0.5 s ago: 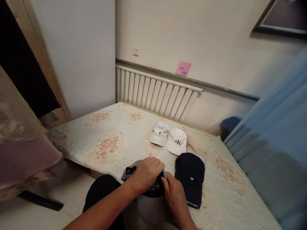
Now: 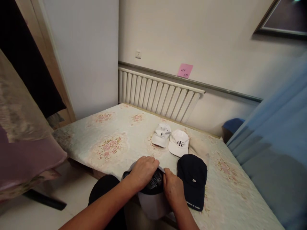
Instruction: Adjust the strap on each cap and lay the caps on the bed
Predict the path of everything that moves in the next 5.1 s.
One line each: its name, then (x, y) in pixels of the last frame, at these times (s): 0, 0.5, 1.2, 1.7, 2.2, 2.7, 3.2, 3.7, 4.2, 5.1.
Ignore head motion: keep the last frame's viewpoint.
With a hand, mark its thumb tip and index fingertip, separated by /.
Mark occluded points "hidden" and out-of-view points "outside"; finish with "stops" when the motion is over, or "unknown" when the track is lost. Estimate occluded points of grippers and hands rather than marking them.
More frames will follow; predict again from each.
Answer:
gray baseball cap: (153, 188) (153, 186) (151, 186) (151, 190) (153, 188) (155, 190) (156, 187) (156, 190) (158, 194) (155, 184)
left hand: (156, 166)/(155, 168) (149, 164)/(151, 165) (153, 161)/(153, 162) (161, 165)/(161, 166) (154, 162)/(156, 160) (156, 163)/(157, 163) (150, 159)/(153, 154) (149, 160)/(151, 161) (158, 164)/(159, 164) (145, 176)/(146, 175)
right hand: (166, 173)/(163, 174) (167, 171)/(164, 174) (166, 176)/(163, 177) (164, 168)/(162, 161) (167, 170)/(165, 166) (169, 168)/(167, 161) (171, 169)/(170, 162) (177, 167)/(174, 160) (168, 165)/(165, 158) (168, 161)/(167, 153)

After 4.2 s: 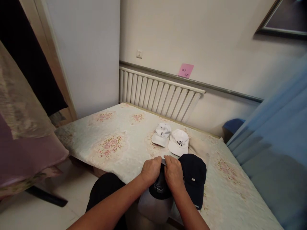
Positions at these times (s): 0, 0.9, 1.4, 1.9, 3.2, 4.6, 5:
gray baseball cap: (157, 192) (155, 182) (161, 164) (166, 160) (165, 144) (163, 171) (162, 170)
left hand: (158, 162)/(159, 163) (145, 174)/(146, 174) (153, 160)/(155, 159) unknown
right hand: (167, 164)/(165, 156) (167, 160)/(167, 152) (145, 174)/(145, 165) (143, 173)/(140, 171) (187, 151)/(187, 141) (178, 186)/(173, 174) (169, 184)/(167, 176)

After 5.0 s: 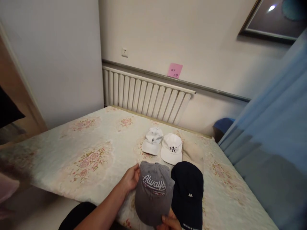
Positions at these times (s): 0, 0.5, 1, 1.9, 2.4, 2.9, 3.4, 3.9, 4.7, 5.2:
gray baseball cap: (154, 190) (155, 176) (155, 180) (154, 184) (154, 184) (154, 185) (154, 184) (156, 183) (156, 186) (156, 186)
left hand: (142, 164)/(146, 167) (153, 158)/(154, 158) (149, 164)/(149, 163) (145, 167)/(146, 164) (142, 160)/(143, 160) (163, 159)/(160, 160) (163, 161)/(161, 162) (160, 161)/(163, 159) (148, 166)/(150, 167) (134, 205)/(137, 208)
right hand: (163, 215)/(160, 201) (162, 194)/(162, 191) (163, 200)/(163, 200) (162, 205)/(162, 205) (163, 205)/(165, 206) unknown

